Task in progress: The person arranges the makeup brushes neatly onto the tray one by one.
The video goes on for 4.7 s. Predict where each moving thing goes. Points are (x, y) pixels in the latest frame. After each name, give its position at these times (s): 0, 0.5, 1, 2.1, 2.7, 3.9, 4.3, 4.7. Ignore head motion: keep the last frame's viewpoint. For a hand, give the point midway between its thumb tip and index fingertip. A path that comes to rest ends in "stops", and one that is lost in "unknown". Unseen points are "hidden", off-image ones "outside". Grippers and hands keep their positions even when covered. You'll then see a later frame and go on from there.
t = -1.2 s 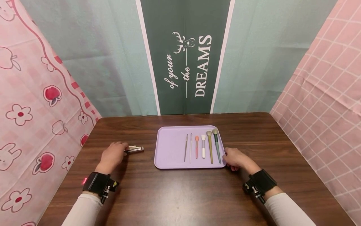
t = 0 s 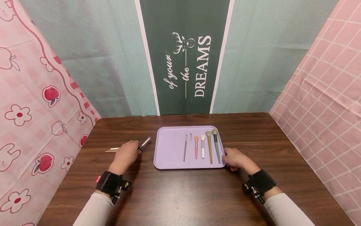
dark gray makeup brush: (140, 148) (147, 147) (155, 144) (166, 146) (171, 146) (178, 147) stops
left hand: (139, 152) (148, 150) (155, 148) (170, 147) (175, 146) (182, 147) stops

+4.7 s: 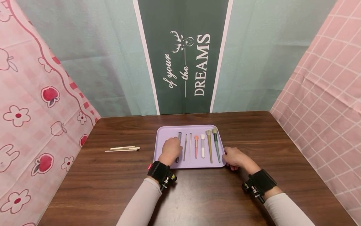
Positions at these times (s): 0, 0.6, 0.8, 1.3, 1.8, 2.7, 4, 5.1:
left hand: (182, 147) (182, 145) (180, 144) (173, 144) (164, 145) (145, 149) (126, 154) (123, 157)

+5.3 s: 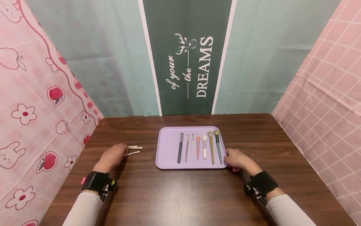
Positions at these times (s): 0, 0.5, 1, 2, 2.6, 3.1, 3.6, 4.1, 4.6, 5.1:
thin pale pink makeup brush: (126, 154) (127, 153) (132, 150) (138, 151) (145, 150) (150, 149) (155, 148) (162, 147) (169, 147) (172, 147)
left hand: (127, 156) (128, 155) (133, 151) (140, 149) (147, 148) (153, 147) (158, 147) (164, 146) (170, 145) (173, 146)

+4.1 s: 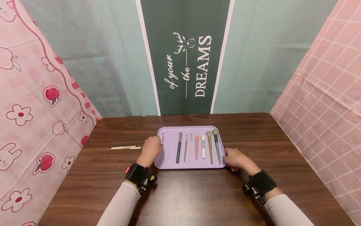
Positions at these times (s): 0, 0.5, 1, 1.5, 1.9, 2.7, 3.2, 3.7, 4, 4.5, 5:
thin pale pink makeup brush: (161, 148) (168, 147) (171, 147) stops
left hand: (163, 146) (169, 145) (172, 146) (174, 146) (174, 145) (175, 145) (172, 141) (164, 142) (157, 144) (145, 147) (135, 151)

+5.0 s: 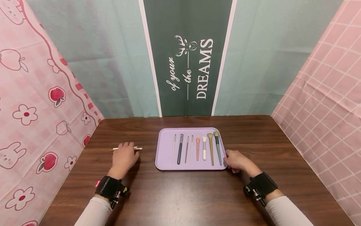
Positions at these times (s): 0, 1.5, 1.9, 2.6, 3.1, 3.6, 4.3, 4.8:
slim olive green makeup brush: (126, 149) (126, 151) (127, 152) (130, 153) (132, 150) (136, 150) (141, 150) (147, 149)
left hand: (136, 151) (129, 152) (130, 154) (132, 154) (134, 152) (136, 151) (143, 150) (149, 149)

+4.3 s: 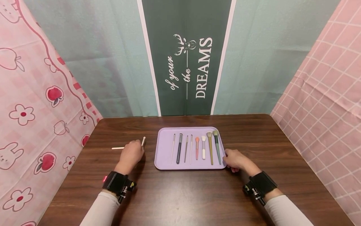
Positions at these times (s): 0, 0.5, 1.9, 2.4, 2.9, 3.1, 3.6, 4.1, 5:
slim olive green makeup brush: (140, 149) (146, 149) (161, 151) (165, 150) (168, 150) stops
left hand: (142, 150) (148, 148) (165, 147) (169, 146) (170, 146) (170, 146) (171, 146) (169, 143) (150, 144)

